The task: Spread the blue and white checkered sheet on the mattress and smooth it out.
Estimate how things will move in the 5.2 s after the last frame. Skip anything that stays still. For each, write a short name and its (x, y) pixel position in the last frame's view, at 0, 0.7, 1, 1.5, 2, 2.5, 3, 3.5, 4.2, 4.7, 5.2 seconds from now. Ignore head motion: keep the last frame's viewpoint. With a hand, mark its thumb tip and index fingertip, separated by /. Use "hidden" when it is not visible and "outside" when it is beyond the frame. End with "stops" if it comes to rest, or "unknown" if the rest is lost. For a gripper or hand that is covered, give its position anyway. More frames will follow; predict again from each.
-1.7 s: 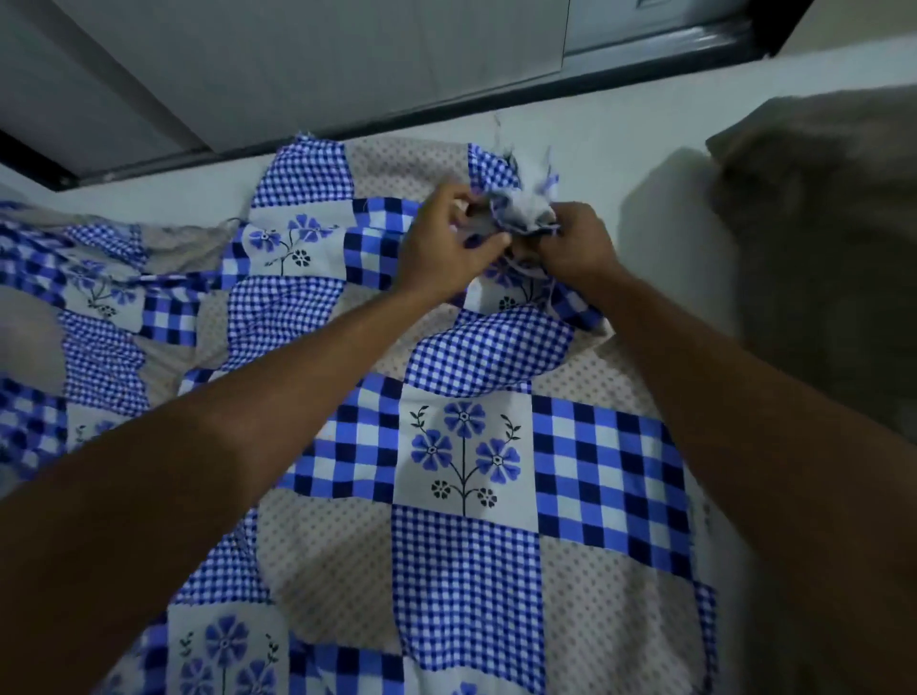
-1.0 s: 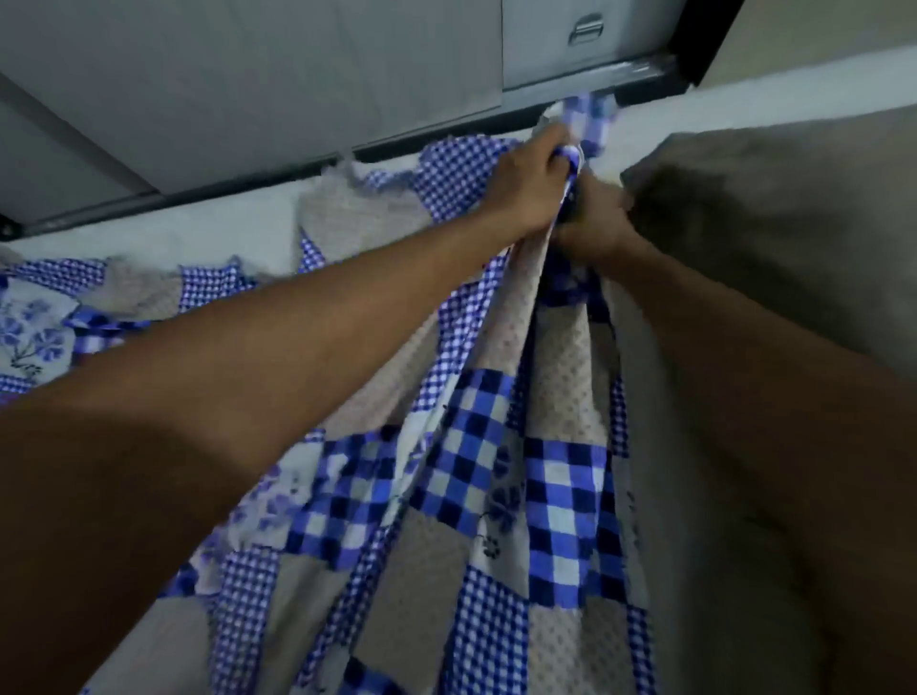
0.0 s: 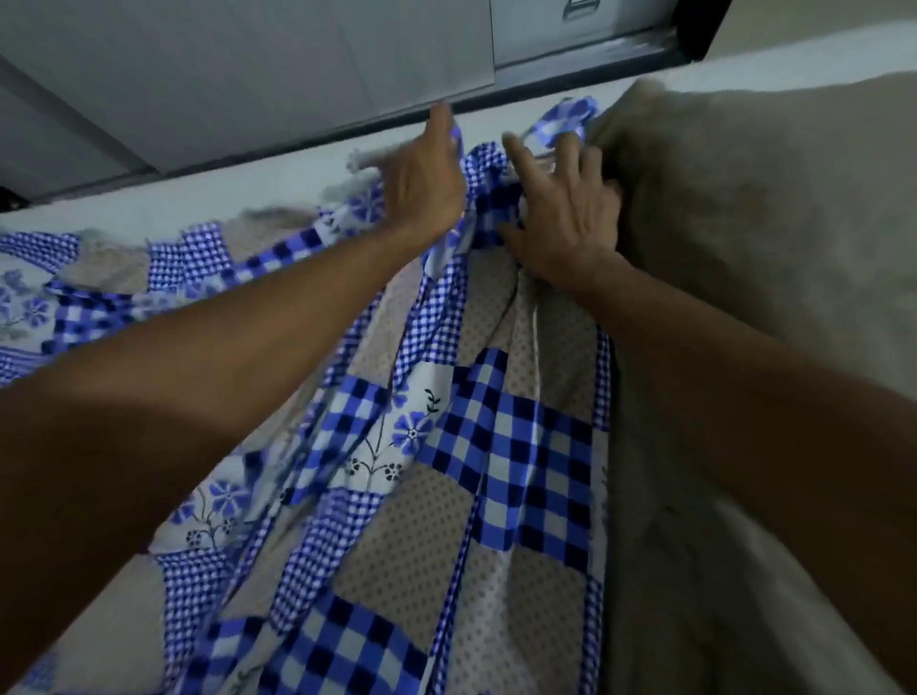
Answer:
blue and white checkered sheet: (351, 487) (319, 456) (328, 456) (326, 409) (353, 404) (330, 374) (287, 403) (231, 545) (179, 690) outside (259, 681)
left hand: (442, 147)/(442, 132) (355, 213)/(367, 198) (312, 223)/(312, 214) (297, 115)/(289, 92) (355, 137)/(358, 123) (418, 224)/(403, 193) (380, 238)/(381, 228) outside outside outside outside
right hand: (505, 222)/(515, 131) (485, 177)/(475, 139) (407, 201)/(401, 166) (415, 127)/(422, 111) (415, 146)/(422, 110) (415, 144)/(429, 131) (439, 366)/(451, 341) outside/(397, 694) outside outside outside

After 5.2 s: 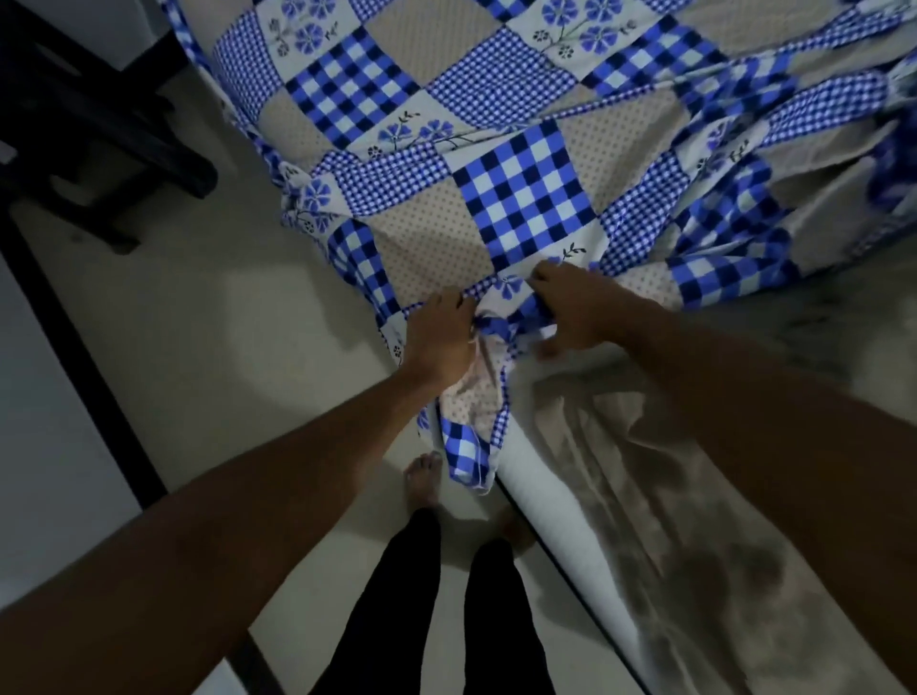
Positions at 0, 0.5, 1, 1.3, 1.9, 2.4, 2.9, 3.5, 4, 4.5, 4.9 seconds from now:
blue and white checkered sheet: (502, 129) (520, 136) (533, 139) (523, 148) (546, 144) (564, 116) (642, 103) stops
olive-brown pillow: (759, 502) (759, 502) (759, 502) (759, 502) (759, 502) (759, 502) (900, 462) outside outside outside outside
left hand: (474, 335)/(467, 305) (553, 442)/(515, 450) (546, 391)/(523, 413) (530, 420)/(510, 424) (524, 509)/(511, 489) (544, 357)/(543, 349) outside/(839, 362) outside outside outside (547, 123)/(584, 88)
right hand: (536, 347)/(536, 291) (556, 379)/(571, 349) (569, 344)/(571, 328) (564, 387)/(597, 357) (592, 378)/(603, 351) (641, 338)/(651, 337) outside outside outside (691, 52)/(768, 56) (596, 226)/(637, 213)

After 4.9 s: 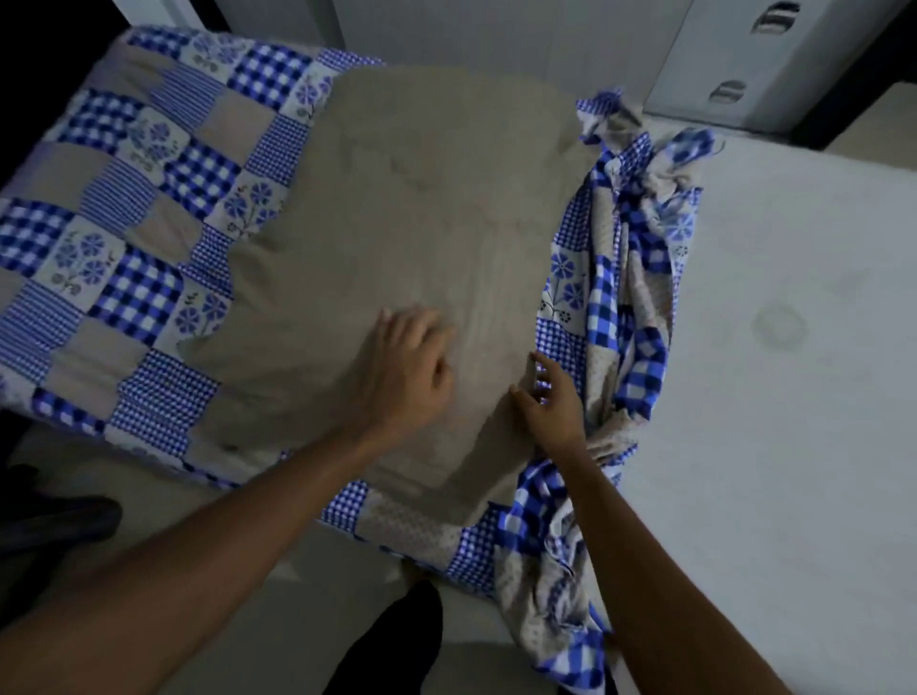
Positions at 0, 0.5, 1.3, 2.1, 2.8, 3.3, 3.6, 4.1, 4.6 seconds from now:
blue and white checkered sheet: (215, 272) (578, 372) (690, 461) (735, 576) (850, 546) (750, 471) (778, 508) (799, 517) outside
olive-brown pillow: (401, 279) (373, 444) stops
left hand: (444, 366)/(452, 330) (579, 537)/(563, 539) (801, 670)/(787, 675) outside outside outside outside/(867, 690) (891, 633)/(852, 635) outside
right hand: (512, 390)/(529, 360) (632, 535)/(599, 504) (816, 601)/(796, 584) (859, 622)/(825, 614) outside outside/(888, 543) (902, 611)/(868, 578) outside/(912, 612) outside

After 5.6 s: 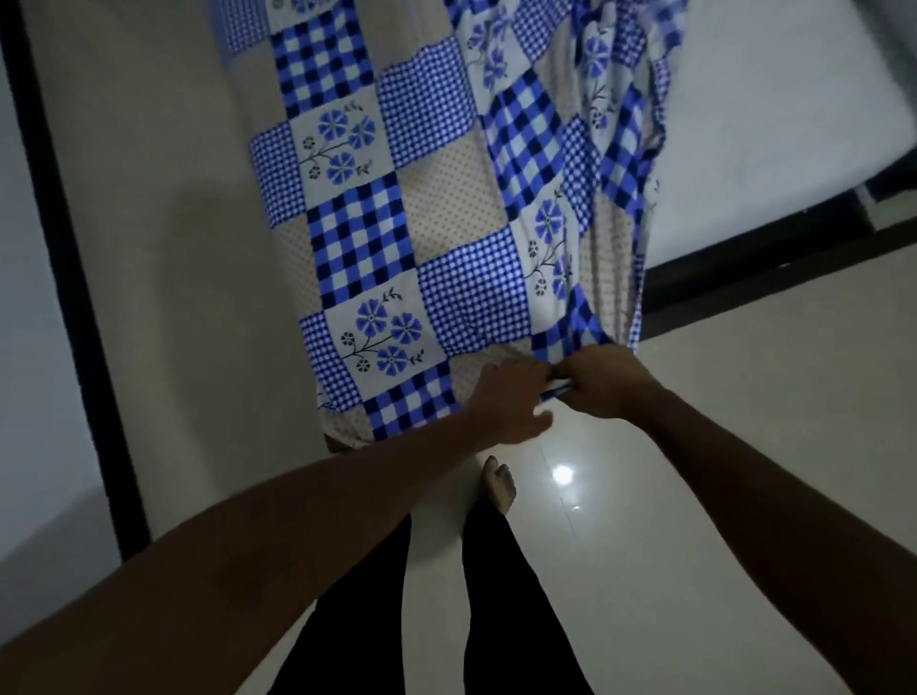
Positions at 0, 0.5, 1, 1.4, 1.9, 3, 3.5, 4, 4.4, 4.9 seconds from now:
blue and white checkered sheet: (444, 186) (455, 169) (473, 157) (518, 129) (582, 86) outside outside outside outside outside
left hand: (549, 414)/(545, 378) (546, 394)/(524, 413) (610, 348)/(604, 343) (667, 208)/(667, 206) (719, 146)/(713, 127) (895, 86)/(880, 74) (904, 110)/(891, 101) outside outside outside
right hand: (558, 389)/(546, 378) (640, 308)/(633, 310) (643, 373)/(650, 343) (714, 207)/(704, 200) (815, 119)/(811, 125) outside outside outside outside (904, 153)/outside

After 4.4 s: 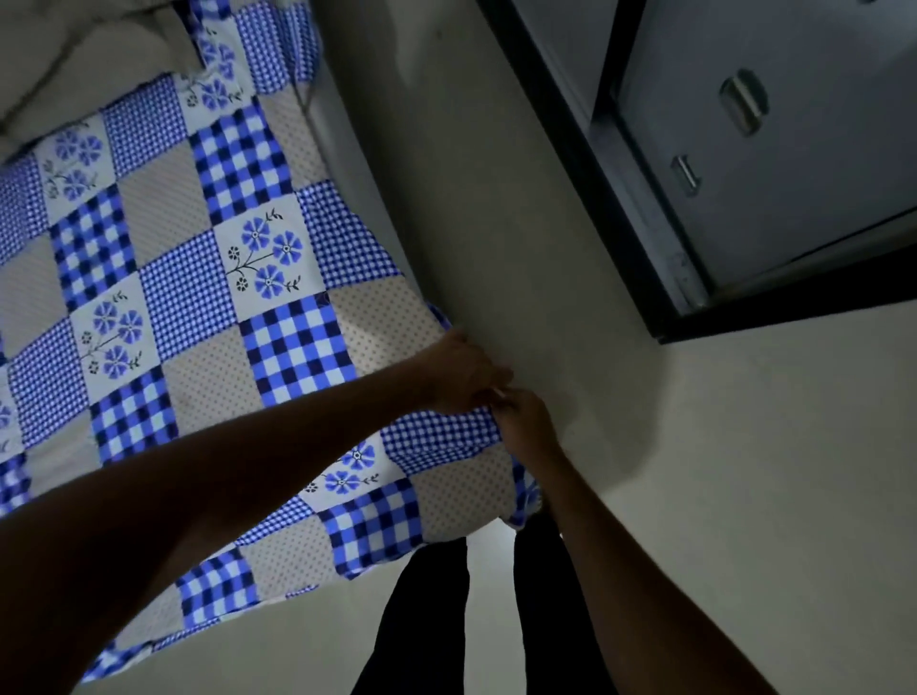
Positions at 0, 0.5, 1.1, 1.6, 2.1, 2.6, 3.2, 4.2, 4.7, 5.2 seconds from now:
blue and white checkered sheet: (222, 330) (210, 297) (162, 297) (165, 266) (176, 240) (172, 223) (151, 161) outside outside outside
left hand: (492, 397)/(494, 381) (413, 289)/(409, 288) (436, 272)/(438, 283) (436, 255)/(445, 247) (339, 130)/(303, 114) (327, 104)/(323, 116) (321, 14)/(322, 41) outside outside outside
right hand: (488, 392)/(481, 410) (497, 410)/(499, 417) (329, 182)/(327, 211) (382, 168)/(372, 146) (362, 132)/(362, 149) (333, 90)/(342, 118) (349, 85)/(352, 97) outside outside outside

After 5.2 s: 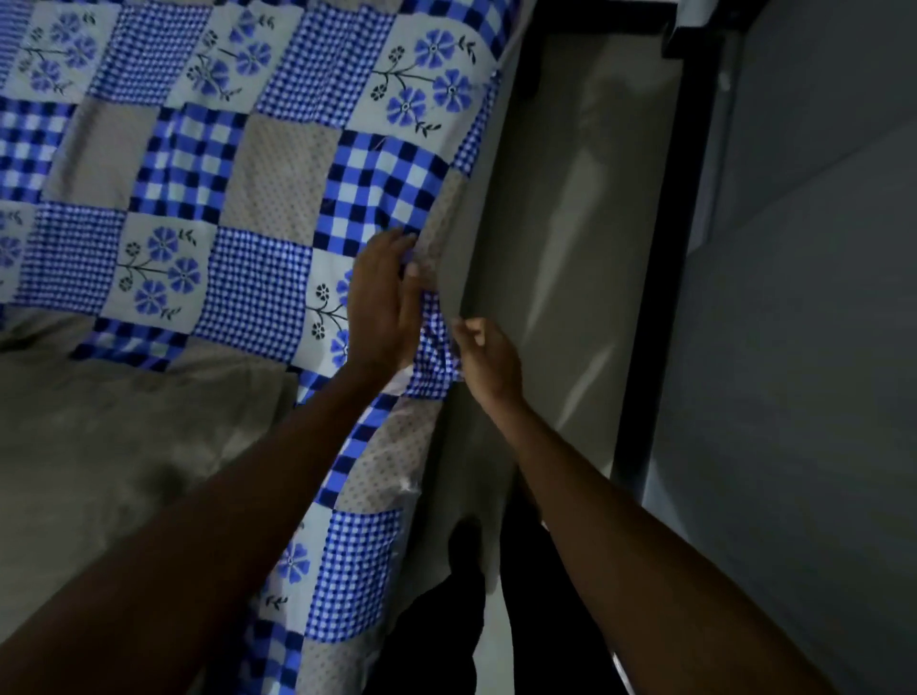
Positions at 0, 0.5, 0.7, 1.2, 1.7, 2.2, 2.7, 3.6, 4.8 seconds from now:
blue and white checkered sheet: (244, 244) (241, 167) (237, 144) (269, 101) (304, 72) (320, 23) (346, 68) (326, 0) (276, 128)
left hand: (406, 261)/(409, 239) (444, 156)/(446, 141) (476, 151)/(475, 132) (467, 31)/(463, 12) outside outside outside outside (509, 305)/(494, 264)
right hand: (454, 323)/(455, 335) (513, 199)/(503, 215) (489, 217)/(486, 235) (510, 36)/(511, 59) (530, 66)/(523, 80) outside outside outside (493, 175)/(495, 165)

